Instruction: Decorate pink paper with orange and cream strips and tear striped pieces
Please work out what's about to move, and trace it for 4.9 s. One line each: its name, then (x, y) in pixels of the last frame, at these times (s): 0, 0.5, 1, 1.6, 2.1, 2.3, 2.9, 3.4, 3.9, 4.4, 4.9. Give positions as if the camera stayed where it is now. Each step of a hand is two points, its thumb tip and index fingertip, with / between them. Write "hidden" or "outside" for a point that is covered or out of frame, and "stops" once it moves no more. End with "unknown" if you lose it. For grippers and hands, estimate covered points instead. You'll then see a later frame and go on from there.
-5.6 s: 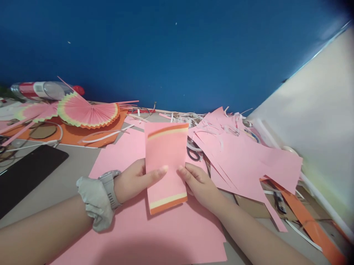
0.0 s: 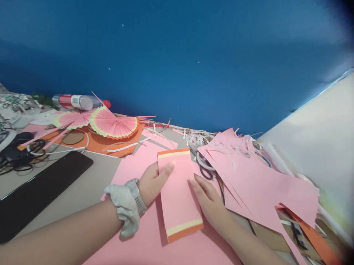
pink paper with orange and cream striped ends: (179, 191) (174, 186) (170, 176) (174, 184) (182, 202) (182, 210) (183, 226) (183, 219) (182, 201) (184, 199) (175, 182)
left hand: (175, 162)/(183, 161) (170, 160)/(174, 160) (161, 153)/(163, 151) (170, 158)/(174, 160) (187, 177)/(193, 175) (189, 182)/(196, 173) (189, 178)/(197, 186) (186, 176)/(197, 177) (178, 167)/(184, 162) (182, 172)/(192, 171) (172, 166)/(183, 167)
right hand: (191, 179)/(193, 192) (187, 184)/(197, 199) (187, 183)/(187, 186) (190, 186)/(200, 200) (194, 182)/(195, 197) (195, 180)/(196, 195) (201, 179)/(200, 197) (199, 187)/(193, 200) (187, 199)/(179, 201) (188, 194)/(184, 201) (186, 194)/(187, 189)

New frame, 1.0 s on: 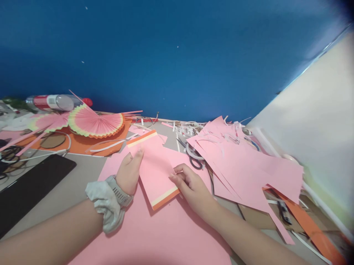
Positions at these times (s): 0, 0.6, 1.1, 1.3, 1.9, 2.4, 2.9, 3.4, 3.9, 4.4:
pink paper with orange and cream striped ends: (155, 169) (159, 177) (167, 194) (167, 202) (167, 217) (166, 211) (166, 193) (169, 190) (160, 175) (154, 170)
left hand: (145, 147)/(148, 145) (153, 151)/(159, 153) (170, 168)/(178, 166) (173, 173)/(180, 164) (171, 169)/(182, 177) (169, 168)/(181, 167) (161, 160)/(168, 153) (165, 164)/(176, 162) (156, 159)/(168, 159) (147, 152)/(158, 150)
right hand: (173, 174)/(174, 177) (175, 177)/(186, 189) (179, 172)/(181, 187) (181, 170)/(182, 185) (186, 169)/(187, 186) (182, 177)/(178, 191) (171, 190)/(165, 193) (174, 185)/(170, 193) (171, 185)/(172, 180) (171, 187)/(166, 166)

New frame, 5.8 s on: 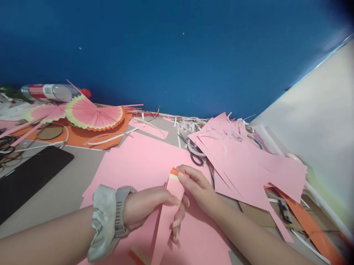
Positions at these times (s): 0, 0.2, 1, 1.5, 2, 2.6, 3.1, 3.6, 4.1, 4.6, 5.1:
pink paper with orange and cream striped ends: (166, 216) (166, 218) (161, 214) (160, 216) (159, 216) (159, 212) (161, 217) (173, 219) (173, 214) (171, 215) (169, 213)
left hand: (179, 198)/(185, 218) (186, 203)/(182, 213) (182, 189)/(187, 204) (182, 188)/(178, 213) (183, 187)/(184, 212) (177, 175)/(188, 210) (184, 191)/(192, 210) (187, 191)/(189, 218) (173, 183)/(164, 198) (174, 180)/(169, 191) (173, 176)/(167, 189)
right hand: (178, 173)/(181, 187) (180, 170)/(184, 184) (178, 169)/(180, 179) (180, 170)/(180, 180) unknown

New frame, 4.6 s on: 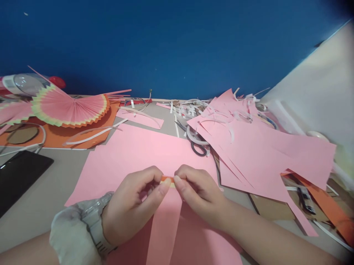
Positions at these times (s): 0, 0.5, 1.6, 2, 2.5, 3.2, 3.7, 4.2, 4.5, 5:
pink paper with orange and cream striped ends: (165, 227) (163, 224) (159, 218) (161, 222) (158, 225) (164, 233) (166, 238) (165, 232) stops
left hand: (168, 181)/(164, 194) (167, 176)/(161, 192) (164, 164)/(158, 180) (165, 166)/(160, 182) (182, 191)/(188, 213) (188, 197)/(192, 221) (187, 204)/(196, 232) (180, 193)/(195, 221) (183, 197)/(196, 227) (182, 198)/(196, 227)
right hand: (175, 179)/(184, 191) (173, 178)/(183, 189) (170, 167)/(180, 182) (173, 165)/(183, 182) (177, 163)/(182, 178) (182, 161)/(184, 174) (180, 163)/(184, 176) (181, 161)/(183, 175) (180, 163)/(183, 176) (178, 164)/(183, 176)

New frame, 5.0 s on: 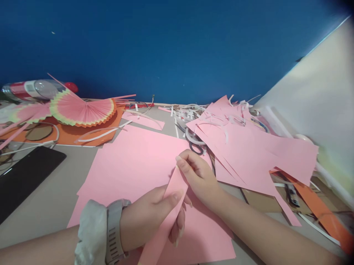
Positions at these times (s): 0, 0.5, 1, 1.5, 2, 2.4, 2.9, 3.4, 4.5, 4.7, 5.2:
pink paper with orange and cream striped ends: (166, 214) (169, 213) (172, 208) (171, 208) (166, 202) (166, 200) (166, 197) (163, 194) (162, 191) stops
left hand: (181, 186)/(193, 211) (180, 186)/(193, 215) (178, 184)/(192, 208) (177, 185)/(193, 206) (172, 175)/(190, 204) (173, 174)/(187, 199) (173, 171)/(186, 201) (169, 168)/(184, 191) (170, 165)/(183, 194) (168, 166)/(183, 188) (166, 164)/(181, 183)
right hand: (178, 158)/(182, 169) (179, 158)/(181, 169) (181, 155)/(184, 167) (182, 155)/(184, 167) (188, 150)/(186, 167) (181, 154)/(183, 168) (182, 154)/(184, 171) (176, 159)/(181, 177) (172, 169)/(173, 188) (169, 170)/(172, 188) (165, 174)/(170, 184)

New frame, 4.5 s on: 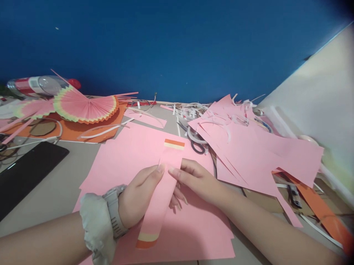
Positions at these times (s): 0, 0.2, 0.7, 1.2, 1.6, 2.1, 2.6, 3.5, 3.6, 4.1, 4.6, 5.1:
pink paper with orange and cream striped ends: (163, 189) (163, 190) (161, 189) (161, 186) (161, 185) (168, 183) (176, 166) (177, 163) (176, 165) (179, 166) (174, 162) (170, 158)
left hand: (171, 164)/(184, 193) (170, 164)/(184, 187) (168, 163)/(182, 182) (163, 162)/(180, 181) (163, 161)/(181, 174) (171, 166)/(184, 180) (177, 172)/(185, 186) (172, 166)/(181, 187) (173, 166)/(181, 191) (175, 169)/(181, 194) (172, 167)/(178, 188) (170, 165)/(176, 184)
right hand: (173, 168)/(174, 187) (171, 169)/(173, 187) (166, 172)/(171, 183) (165, 176)/(170, 185) (165, 176)/(170, 187) (178, 161)/(180, 177) (181, 155)/(182, 172) (177, 159)/(178, 173) (179, 158)/(180, 173) (182, 154)/(184, 170) (179, 158)/(177, 172) (173, 165)/(170, 179)

